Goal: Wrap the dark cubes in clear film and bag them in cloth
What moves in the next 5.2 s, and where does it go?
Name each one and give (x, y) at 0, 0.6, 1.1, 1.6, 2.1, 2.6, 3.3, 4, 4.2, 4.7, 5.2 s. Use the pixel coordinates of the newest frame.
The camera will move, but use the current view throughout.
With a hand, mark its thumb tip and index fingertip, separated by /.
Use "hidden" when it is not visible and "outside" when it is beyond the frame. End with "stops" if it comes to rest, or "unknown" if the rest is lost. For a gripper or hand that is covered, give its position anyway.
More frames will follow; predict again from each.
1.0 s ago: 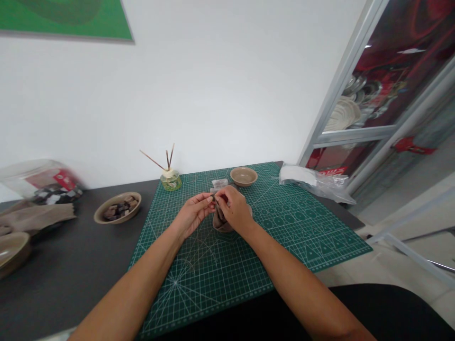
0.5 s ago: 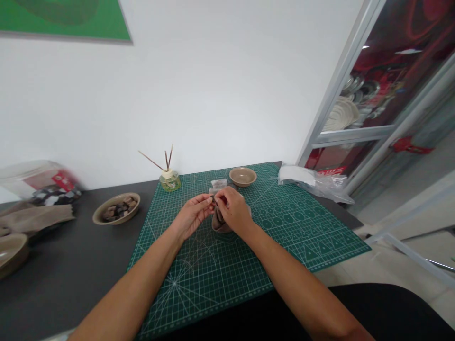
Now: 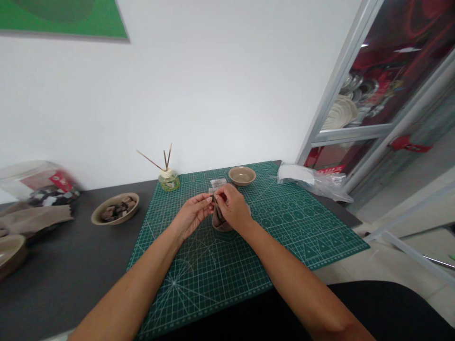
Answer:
brown cloth: (220, 220) (222, 218) (219, 221) (221, 218) (221, 219) (219, 221) (219, 221) (217, 220) (217, 220) (219, 218) (206, 206)
small dark cube: (213, 197) (212, 195) (212, 198) (213, 197) (212, 197) (210, 199) (212, 199) (210, 197) (210, 196) (212, 197) (194, 189)
left hand: (215, 200)/(215, 198) (212, 196)/(212, 196) (214, 198)/(214, 198) (213, 198)/(211, 195) (217, 200)/(216, 202) (214, 198)/(213, 201) (213, 198)/(212, 203) (211, 196)/(211, 197) (211, 196)/(211, 197) (212, 197)/(213, 196) (193, 188)/(194, 188)
right hand: (220, 196)/(217, 200) (222, 192)/(221, 196) (217, 196)/(215, 201) (222, 192)/(221, 195) (217, 196)/(215, 198) (214, 199)/(213, 201) (218, 196)/(217, 200) (214, 198)/(213, 201) (216, 197)/(214, 201) (220, 193)/(217, 195) (210, 206)/(210, 200)

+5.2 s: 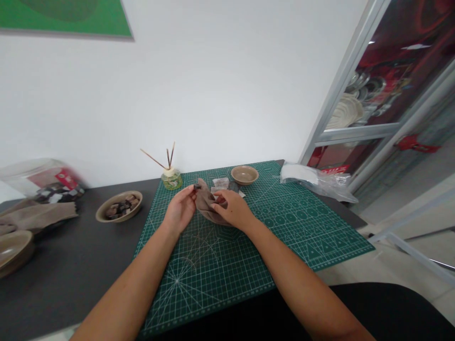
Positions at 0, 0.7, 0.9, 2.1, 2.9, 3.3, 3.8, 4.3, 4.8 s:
brown cloth: (208, 205) (219, 211) (219, 212) (227, 217) (225, 214) (222, 220) stops
small dark cube: (196, 188) (214, 194) (214, 195) (215, 199) (217, 198) (213, 201) (212, 199) stops
left hand: (196, 186)/(197, 186) (216, 198)/(213, 193) (217, 200)/(215, 194) (218, 204)/(217, 197) (216, 201)/(217, 196) (211, 203)/(217, 200) (212, 202)/(216, 199) (213, 202)/(216, 199) (212, 200)/(215, 195)
right hand: (212, 205)/(212, 199) (221, 191)/(221, 196) (218, 192)/(220, 194) (218, 193)/(219, 202) (227, 185)/(224, 197) (214, 197)/(216, 206) (215, 197)/(216, 204) (216, 196)/(215, 203) (217, 194)/(216, 202)

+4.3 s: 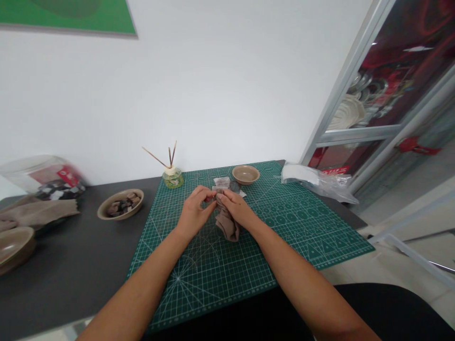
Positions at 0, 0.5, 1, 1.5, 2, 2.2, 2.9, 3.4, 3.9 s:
right hand: (218, 194)/(216, 202) (219, 193)/(218, 201) (219, 188)/(212, 197) (220, 187)/(212, 199) (218, 190)/(213, 198) (216, 193)/(212, 197) (214, 195)/(218, 201) (216, 191)/(216, 200) (223, 188)/(216, 192)

